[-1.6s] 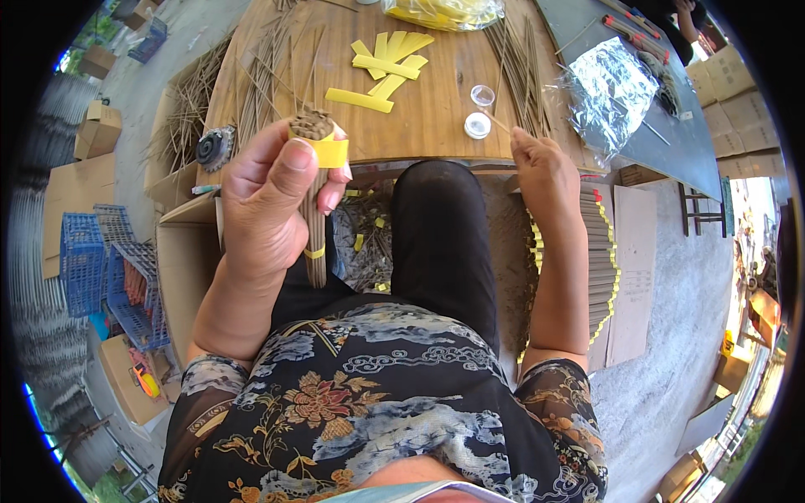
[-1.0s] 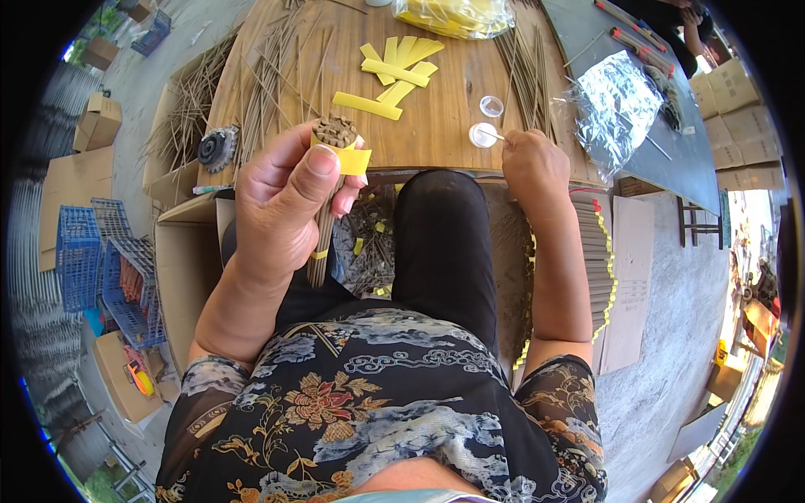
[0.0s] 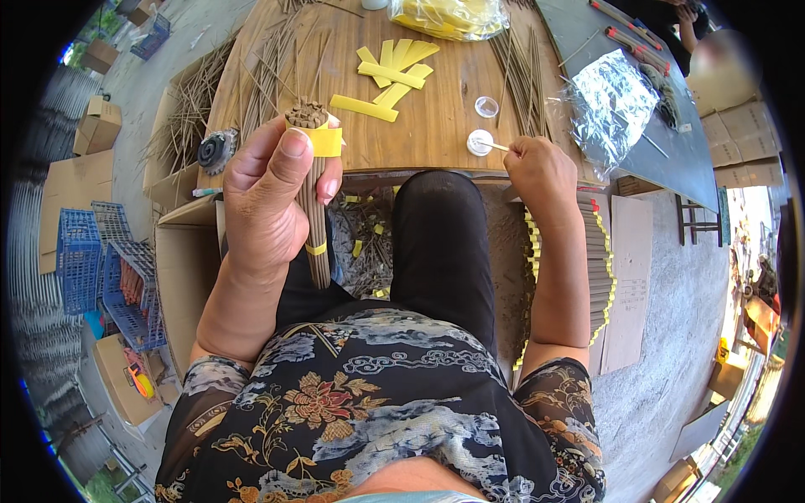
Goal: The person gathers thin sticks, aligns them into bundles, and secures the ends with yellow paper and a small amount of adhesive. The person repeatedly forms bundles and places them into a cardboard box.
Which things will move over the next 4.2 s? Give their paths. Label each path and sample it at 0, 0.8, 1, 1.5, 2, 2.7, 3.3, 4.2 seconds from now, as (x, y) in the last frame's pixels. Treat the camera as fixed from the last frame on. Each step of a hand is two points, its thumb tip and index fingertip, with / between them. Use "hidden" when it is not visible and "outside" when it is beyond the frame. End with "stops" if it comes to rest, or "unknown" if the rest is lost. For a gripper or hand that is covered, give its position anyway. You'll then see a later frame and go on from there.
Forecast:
bundle of thin brown sticks: (313, 207) (290, 232) (279, 245) (270, 260) (264, 255) (278, 247) (292, 227) (279, 300)
flat wooden glue spatula: (497, 146) (407, 144) (344, 163) (296, 180) (318, 188) (336, 195) (482, 127) (485, 149)
yellow paper strip: (322, 142) (278, 143) (264, 158) (244, 181) (243, 167) (261, 164) (288, 156) (289, 244)
left hand: (292, 135)/(332, 124) (241, 141)/(290, 129) (226, 155)/(272, 146) (218, 179)/(263, 156) (206, 163)/(258, 150) (222, 163)/(276, 146) (253, 153)/(298, 130) (240, 240)/(326, 213)
right hand: (517, 154)/(519, 159) (457, 180)/(442, 169) (403, 189)/(387, 179) (355, 197)/(340, 196) (373, 205)/(358, 199) (399, 216)/(380, 202) (489, 152)/(491, 139) (299, 258)/(266, 206)

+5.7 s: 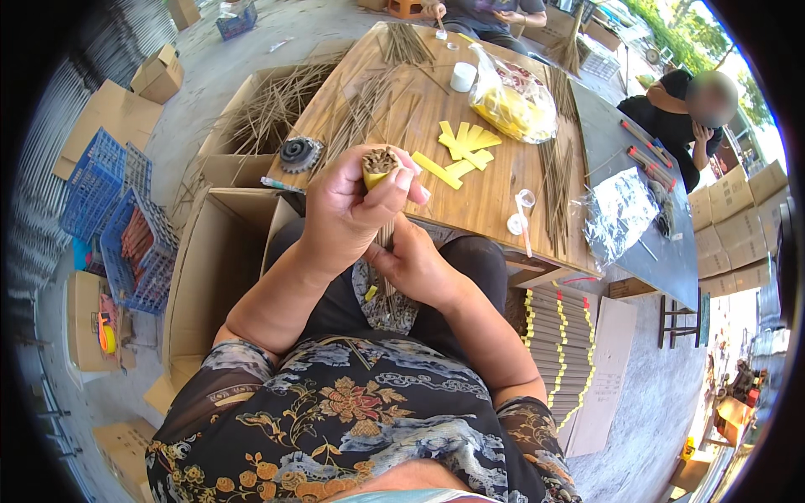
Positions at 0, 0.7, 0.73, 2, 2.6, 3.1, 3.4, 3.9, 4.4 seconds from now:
bundle of thin brown sticks: (384, 226) (369, 200) (368, 201) (342, 234) (349, 260) (351, 246) (357, 250) (349, 226) (363, 207)
yellow paper strip: (376, 179) (355, 142) (358, 139) (402, 330) (399, 373) (400, 338) (402, 347) hidden hidden
left hand: (406, 174)/(407, 169) (382, 141)/(380, 136) (383, 138)/(377, 130) (295, 143)/(306, 148) (304, 119)/(314, 127) (315, 123)/(319, 127) (330, 128)/(343, 131) (342, 149)/(343, 122) (367, 147)/(338, 112)
right hand: (365, 247)/(367, 219) (365, 216)/(379, 190) (365, 214)/(378, 190) (326, 240)/(342, 222) (323, 253)/(336, 260) (327, 244)/(343, 234) (327, 239)/(334, 237) (336, 225)/(342, 210) (346, 208)/(353, 182)

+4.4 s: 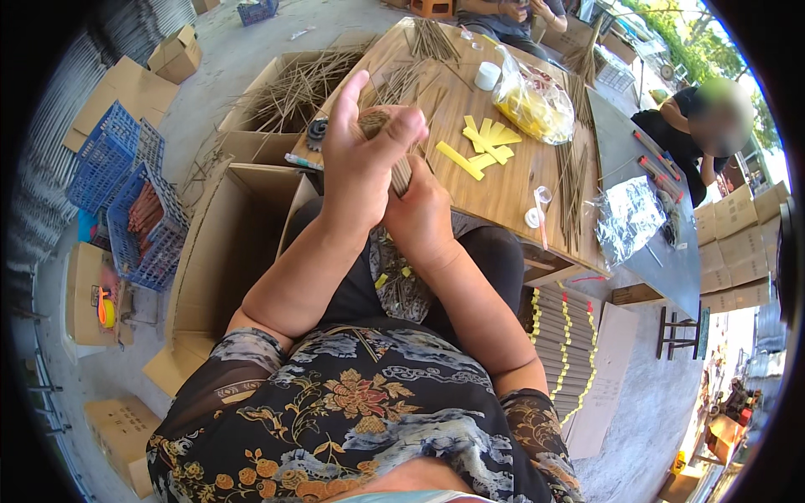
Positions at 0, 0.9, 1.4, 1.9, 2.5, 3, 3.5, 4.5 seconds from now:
bundle of thin brown sticks: (401, 180) (380, 206) (354, 316) (349, 325) (354, 302) (336, 258) (332, 251) (329, 254)
yellow paper strip: hidden hidden (277, 373) (266, 398) hidden hidden hidden hidden
left hand: (420, 119)/(385, 89) (451, 171)/(436, 87) (448, 293)/(453, 278) (428, 253)/(432, 278) (407, 238)/(413, 269) (378, 199)/(384, 225) (374, 195)/(379, 219) (377, 196)/(383, 219)
right hand: (381, 182)/(390, 158) (453, 208)/(484, 158) (435, 233)/(449, 233) (432, 225)/(432, 236) (416, 258)/(408, 239) (456, 169)/(465, 165) (457, 181)/(471, 174) (482, 170)/(487, 174)

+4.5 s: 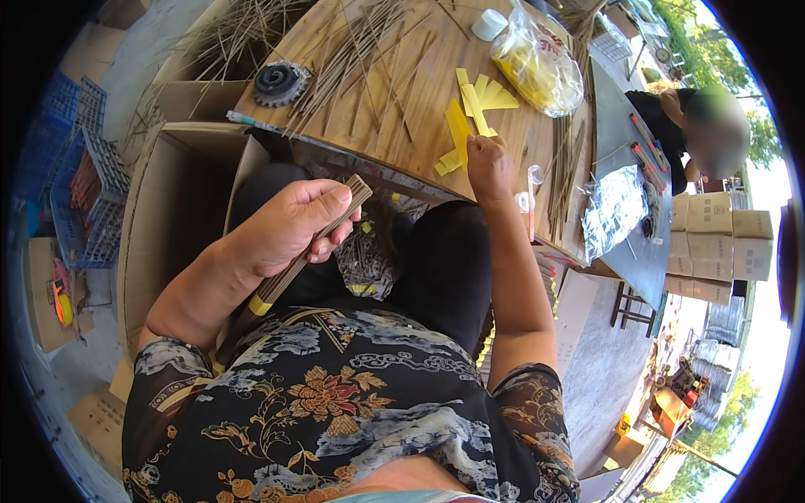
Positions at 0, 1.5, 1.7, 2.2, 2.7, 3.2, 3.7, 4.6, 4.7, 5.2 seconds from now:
bundle of thin brown sticks: (288, 273) (280, 309) (285, 320) (289, 321) (289, 320) (293, 321) (303, 328) (309, 317) stops
yellow paper strip: (458, 128) (379, 240) (368, 246) (369, 245) (370, 245) (372, 239) (378, 248) (379, 245) (379, 269) (388, 251)
left hand: (348, 190)/(356, 219) (351, 219)/(365, 230) (361, 241)/(374, 242) (357, 243)/(379, 230) (358, 242)/(378, 227) (363, 240)/(384, 233) (361, 234)/(389, 237) (363, 244)/(376, 211) (369, 251)/(373, 207) (378, 262)/(377, 221)
right hand: (471, 137)/(474, 141) (388, 252)/(371, 265) (379, 254)/(367, 276) (373, 253)/(371, 274) (374, 251)/(375, 274) (377, 249)/(378, 274) (384, 251)/(379, 268) (378, 249)/(398, 233) (375, 262)/(400, 251) (389, 264)/(389, 256)

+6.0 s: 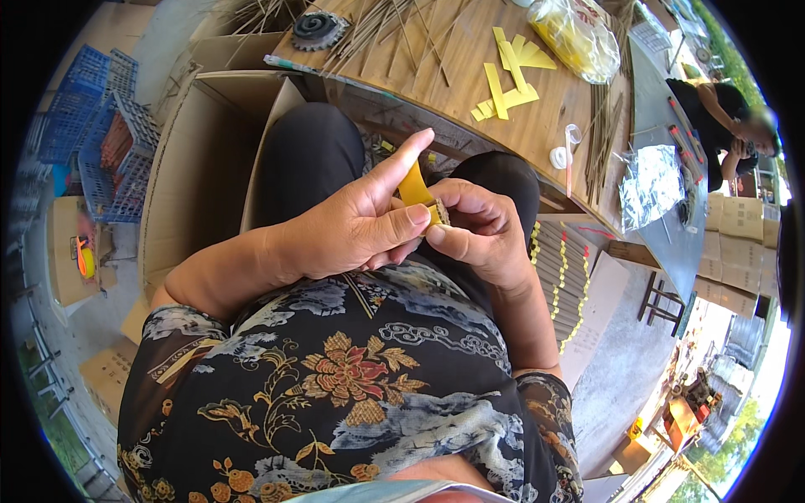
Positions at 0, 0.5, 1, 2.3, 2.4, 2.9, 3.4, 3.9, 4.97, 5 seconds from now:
bundle of thin brown sticks: (333, 254) (344, 261) (360, 258) (357, 249) (356, 249) (361, 252) (388, 263) (453, 198) (506, 166) (505, 164)
yellow paper strip: (418, 195) (426, 229) (430, 248) (418, 196) (416, 196) (423, 204) (444, 214) (498, 147) (546, 119) (546, 117)
left hand: (427, 214)/(427, 150) (427, 236)/(430, 166) (418, 209)/(441, 178) (407, 183)/(421, 182) (405, 176)/(422, 179) (412, 175)/(436, 190) (455, 224)/(453, 230) (508, 137)/(493, 138) (551, 108)/(542, 109) (549, 104)/(542, 106)
right hand: (435, 233)/(419, 211) (441, 242)/(430, 221) (447, 253)/(440, 241) (420, 214)/(434, 208) (420, 214)/(434, 208) (433, 219)/(450, 202) (442, 250)/(465, 200) (575, 165)/(584, 166) (573, 170)/(572, 167) (574, 168)/(573, 167)

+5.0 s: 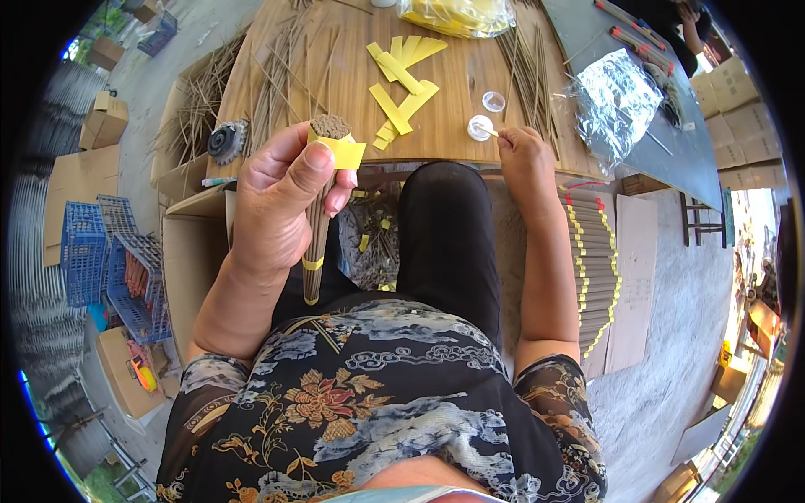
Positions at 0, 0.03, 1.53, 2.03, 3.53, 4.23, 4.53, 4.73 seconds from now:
bundle of thin brown sticks: (317, 229) (316, 227) (282, 229) (264, 250) (297, 218) (280, 260) (279, 276) (278, 270)
flat wooden glue spatula: (496, 133) (496, 133) (413, 124) (288, 160) (474, 113) (432, 142) stops
yellow paper strip: (311, 302) (310, 300) (294, 325) (280, 347) (299, 299) (276, 335) (278, 351) (280, 353)
yellow paper strip: (340, 152) (339, 150) (286, 138) (249, 159) (311, 135) (292, 178) (291, 197) (282, 186)
left hand: (314, 150)/(346, 137) (312, 148)/(345, 135) (248, 135)/(299, 126) (227, 151)/(268, 141) (275, 133)/(313, 121) (245, 184)/(317, 164) (243, 195)/(318, 176) (239, 180)/(316, 162)
right hand: (505, 140)/(505, 138) (505, 139)/(505, 137) (455, 148)/(449, 156) (341, 170)/(350, 179) (488, 130)/(490, 127) (291, 209)/(279, 142) (297, 217)/(271, 157) (301, 208)/(272, 143)

